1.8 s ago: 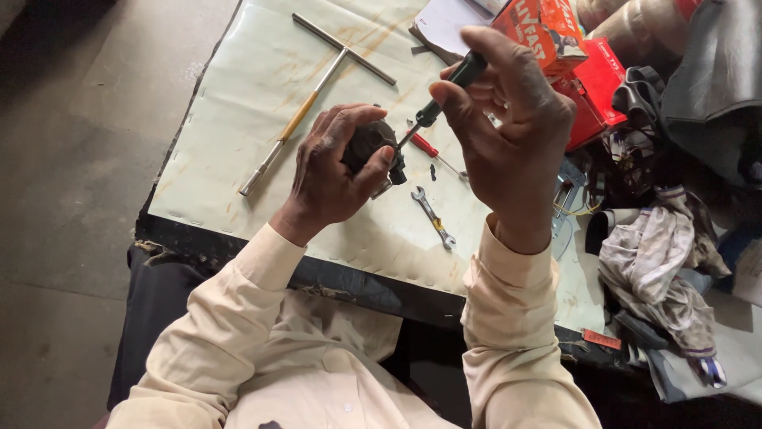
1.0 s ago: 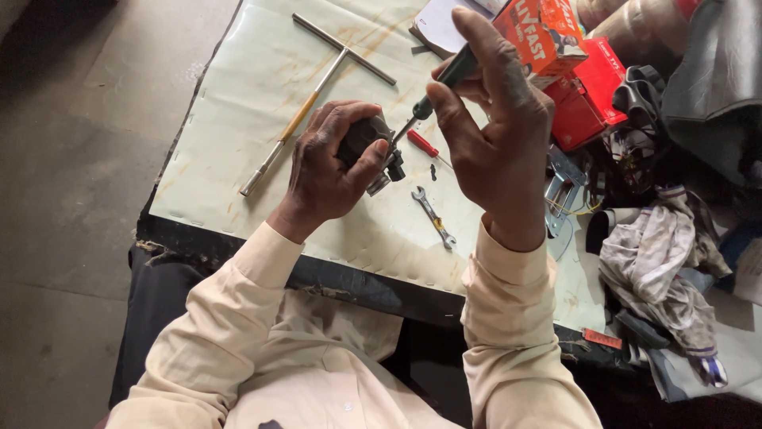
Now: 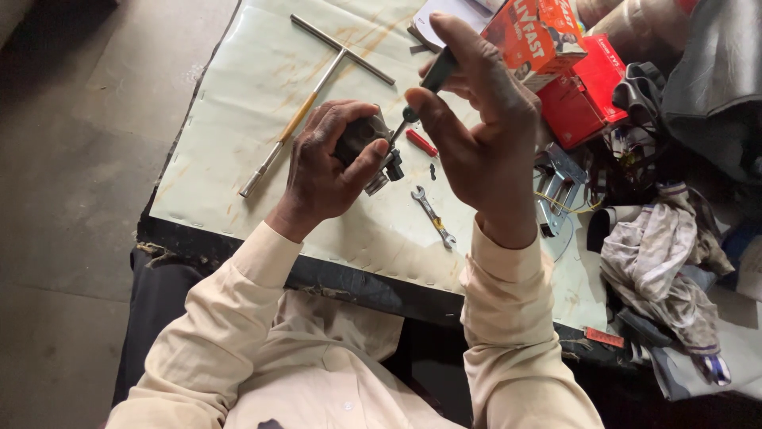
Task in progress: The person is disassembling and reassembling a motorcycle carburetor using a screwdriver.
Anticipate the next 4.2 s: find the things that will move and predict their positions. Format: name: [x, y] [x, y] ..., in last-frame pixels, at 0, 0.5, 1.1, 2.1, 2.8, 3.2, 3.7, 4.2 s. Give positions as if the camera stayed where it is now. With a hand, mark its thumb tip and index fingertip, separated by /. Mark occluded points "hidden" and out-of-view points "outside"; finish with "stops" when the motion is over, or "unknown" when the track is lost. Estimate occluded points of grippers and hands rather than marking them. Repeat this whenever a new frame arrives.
green-handled screwdriver: [420, 99] [422, 99] [430, 101] [433, 105] stops
right hand: [409, 93]/[446, 17] [423, 87]/[450, 28] [421, 81]/[453, 29] [423, 82]/[457, 26] [434, 83]/[470, 19] [441, 88]/[468, 12] [430, 80]/[465, 23] [433, 99]/[464, 16]

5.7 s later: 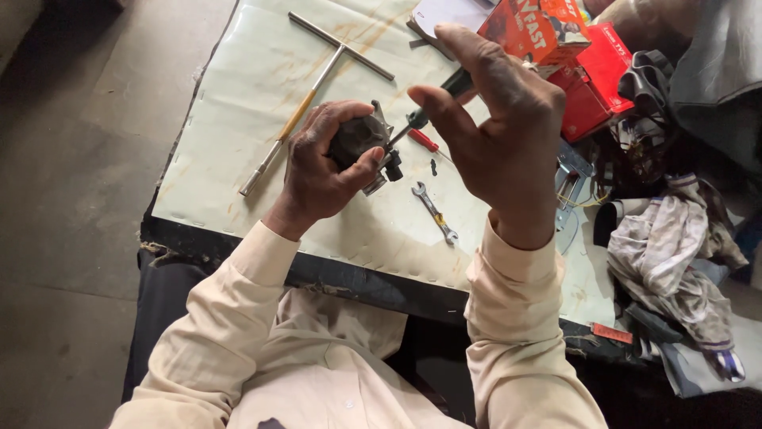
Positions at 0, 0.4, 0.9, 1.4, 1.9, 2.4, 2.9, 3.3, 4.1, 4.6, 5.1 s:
metal motorcycle carburetor: [361, 144] [360, 145] [363, 145] [364, 148] [369, 157] [381, 163] [372, 164] [368, 164] [366, 157] stops
green-handled screwdriver: [430, 108] [429, 103] [427, 105] [437, 100] [437, 130] [437, 151] [437, 167] hidden hidden hidden hidden
small metal screw: hidden hidden hidden [408, 118] [404, 113] [403, 119] [402, 125] [382, 160] hidden hidden hidden
left hand: [374, 152]/[365, 109] [375, 152]/[365, 108] [378, 154]/[368, 110] [379, 158]/[369, 104] [383, 167]/[360, 115] [400, 189]/[383, 150] [390, 186]/[381, 149] stops
right hand: [411, 90]/[447, 21] [424, 77]/[457, 23] [415, 91]/[449, 30] [439, 73]/[464, 16] [404, 110]/[415, 108] [420, 98]/[419, 95] [409, 122]/[409, 121] [387, 167]/[386, 160] [373, 177]/[369, 170] [372, 171]/[375, 165] [372, 171]/[372, 161]

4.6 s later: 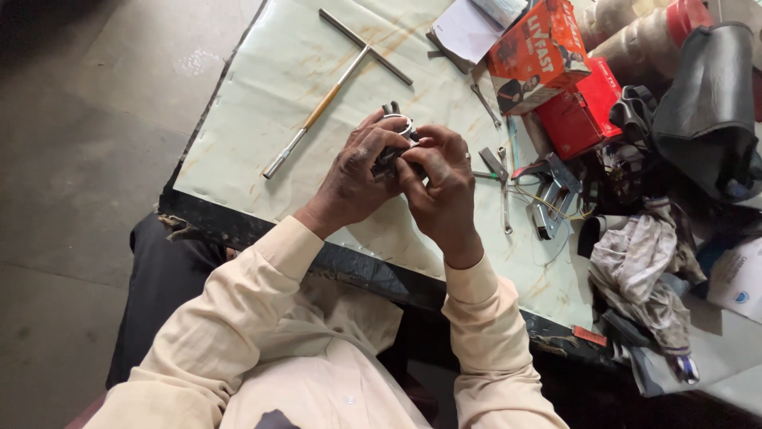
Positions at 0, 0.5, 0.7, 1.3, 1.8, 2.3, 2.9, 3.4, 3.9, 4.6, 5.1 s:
green-handled screwdriver: hidden hidden hidden [499, 210] [450, 208] [441, 204] stops
right hand: [400, 164]/[404, 158] [401, 164]/[403, 154] [397, 165]/[404, 155] [511, 187]/[515, 192] [453, 222]/[466, 215] [446, 218]/[454, 210] [446, 215]/[454, 210] [444, 211]/[454, 202] [435, 212]/[459, 182] [436, 212]/[475, 191] [440, 211]/[488, 195]

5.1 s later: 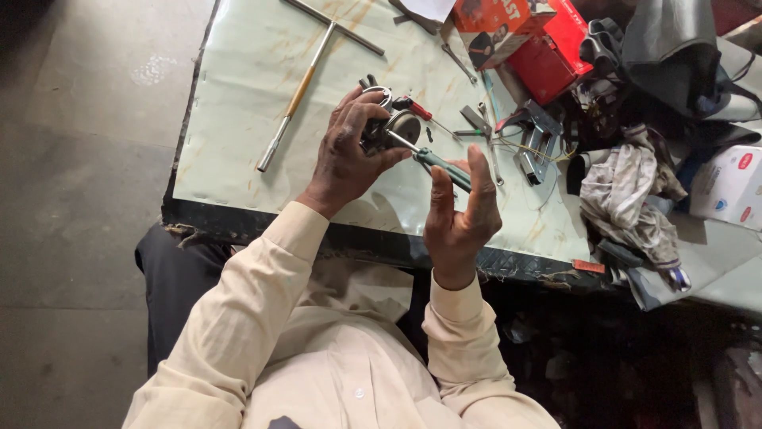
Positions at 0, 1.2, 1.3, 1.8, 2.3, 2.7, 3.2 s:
left hand: [408, 156]/[383, 115] [379, 140]/[386, 117] stops

